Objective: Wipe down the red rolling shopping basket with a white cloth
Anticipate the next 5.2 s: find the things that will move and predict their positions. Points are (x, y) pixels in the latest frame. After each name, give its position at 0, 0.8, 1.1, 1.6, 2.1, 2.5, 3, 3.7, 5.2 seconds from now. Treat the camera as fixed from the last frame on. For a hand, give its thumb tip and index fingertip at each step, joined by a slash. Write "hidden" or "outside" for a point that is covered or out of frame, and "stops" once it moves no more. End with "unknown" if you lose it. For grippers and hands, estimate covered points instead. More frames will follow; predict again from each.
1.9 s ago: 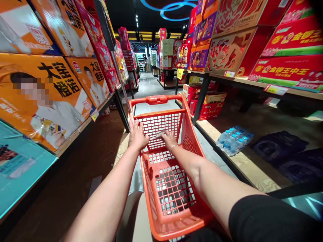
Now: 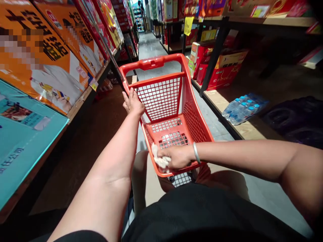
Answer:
red rolling shopping basket: (166, 120) (167, 115) (162, 110) (163, 103) (164, 108) (166, 103) stops
white cloth: hidden (185, 147) (201, 116) (178, 98) (180, 104) (182, 110) (175, 146) (170, 145) (166, 103)
left hand: (142, 103)/(137, 89) (142, 105)/(133, 93) (152, 107)/(142, 97) (159, 117)/(156, 103) (133, 112)/(128, 106) (154, 124)/(141, 109) (162, 139)/(162, 131) (173, 149)/(169, 133) (132, 120)/(121, 106)

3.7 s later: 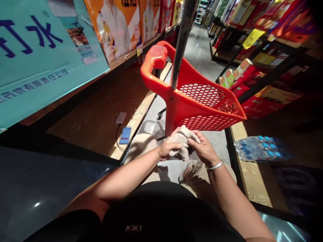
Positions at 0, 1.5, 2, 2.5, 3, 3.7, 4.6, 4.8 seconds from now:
white cloth: (182, 141) (207, 100) (183, 93) (195, 97) (183, 90) (196, 93) (185, 121) (192, 117)
left hand: (185, 147)/(185, 131) (167, 98)/(167, 79) (165, 78)/(159, 87) (167, 79)/(160, 89) (167, 85)/(169, 85) (164, 96)/(172, 84) (160, 93)/(164, 79) (173, 99)/(178, 78)
right hand: (187, 139)/(187, 136) (201, 112)/(208, 92) (179, 97)/(181, 86) (192, 102)/(189, 95) (181, 96)/(182, 83) (194, 99)/(195, 89) (184, 124)/(180, 123) (190, 120)/(188, 115)

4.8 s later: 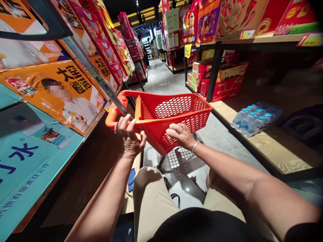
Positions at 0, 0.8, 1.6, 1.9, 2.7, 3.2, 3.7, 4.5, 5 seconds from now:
red rolling shopping basket: (164, 120) (164, 120) (161, 119) (161, 119) (160, 119) (158, 118) (160, 117) (159, 117) (161, 113)
white cloth: (171, 132) (201, 111) (180, 119) (184, 139) (177, 124) (199, 130) (191, 126) (178, 119) (198, 117)
left hand: (143, 131)/(135, 117) (161, 126)/(157, 121) (154, 127)/(154, 121) (154, 128)/(154, 122) (153, 127)/(152, 122) (152, 126)/(151, 121) (152, 124)/(150, 119) (154, 123)/(154, 116) (165, 125)/(166, 113)
right hand: (172, 136)/(168, 133) (203, 116)/(198, 107) (178, 130)/(173, 127) (183, 139)/(180, 140) (182, 129)/(175, 123) (201, 133)/(195, 134) unknown

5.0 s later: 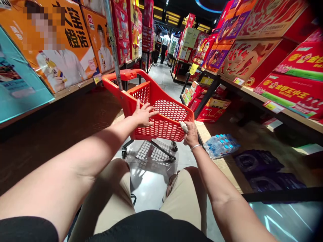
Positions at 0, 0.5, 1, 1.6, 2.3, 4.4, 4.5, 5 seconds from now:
red rolling shopping basket: (152, 110) (149, 108) (147, 108) (144, 110) (145, 109) (148, 111) (149, 112) (150, 111)
white cloth: (184, 127) (170, 143) (175, 131) (158, 128) (164, 137) (154, 141) (156, 136) (172, 137)
left hand: (153, 123)/(158, 112) (155, 126)/(161, 116) (152, 124)/(158, 116) (148, 126)/(153, 119) (148, 121)/(151, 118) (142, 129)/(146, 118) (143, 129)/(146, 121) (146, 125)/(147, 122)
right hand: (182, 130)/(182, 122) (169, 146)/(165, 147) (176, 136)/(170, 134) (163, 132)/(156, 122) (165, 139)/(161, 130) (159, 145)/(152, 143) (159, 141)/(151, 139) (173, 141)/(168, 142)

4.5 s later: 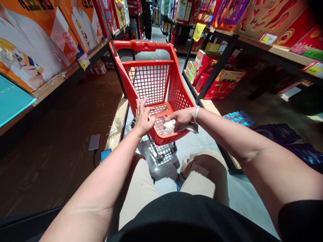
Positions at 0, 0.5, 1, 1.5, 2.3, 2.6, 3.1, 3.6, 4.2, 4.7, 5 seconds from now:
red rolling shopping basket: (156, 97) (158, 96) (159, 95) (158, 97) (163, 94) (161, 93) (161, 96) (159, 94) (149, 98) (148, 96) (155, 97)
white cloth: (170, 126) (186, 123) (174, 137) (169, 143) (173, 125) (184, 125) (185, 129) (178, 135) (186, 122) (172, 118) (168, 123)
left hand: (153, 118)/(155, 110) (156, 114)/(156, 110) (158, 112)/(155, 108) (162, 108)/(159, 109) (171, 109)/(173, 108) (170, 108)/(166, 109) (185, 123)/(179, 128) (177, 125)/(168, 131) (155, 127)/(152, 128) (161, 139)/(161, 122) (154, 134)/(156, 122)
right hand: (174, 131)/(165, 129) (189, 128)/(183, 129) (173, 140)/(170, 133) (165, 149)/(159, 148) (168, 131)/(165, 130) (183, 132)/(180, 126) (187, 132)/(191, 125) (179, 133)/(182, 129) (186, 128)/(191, 115) (176, 120)/(171, 117) (175, 126)/(165, 118)

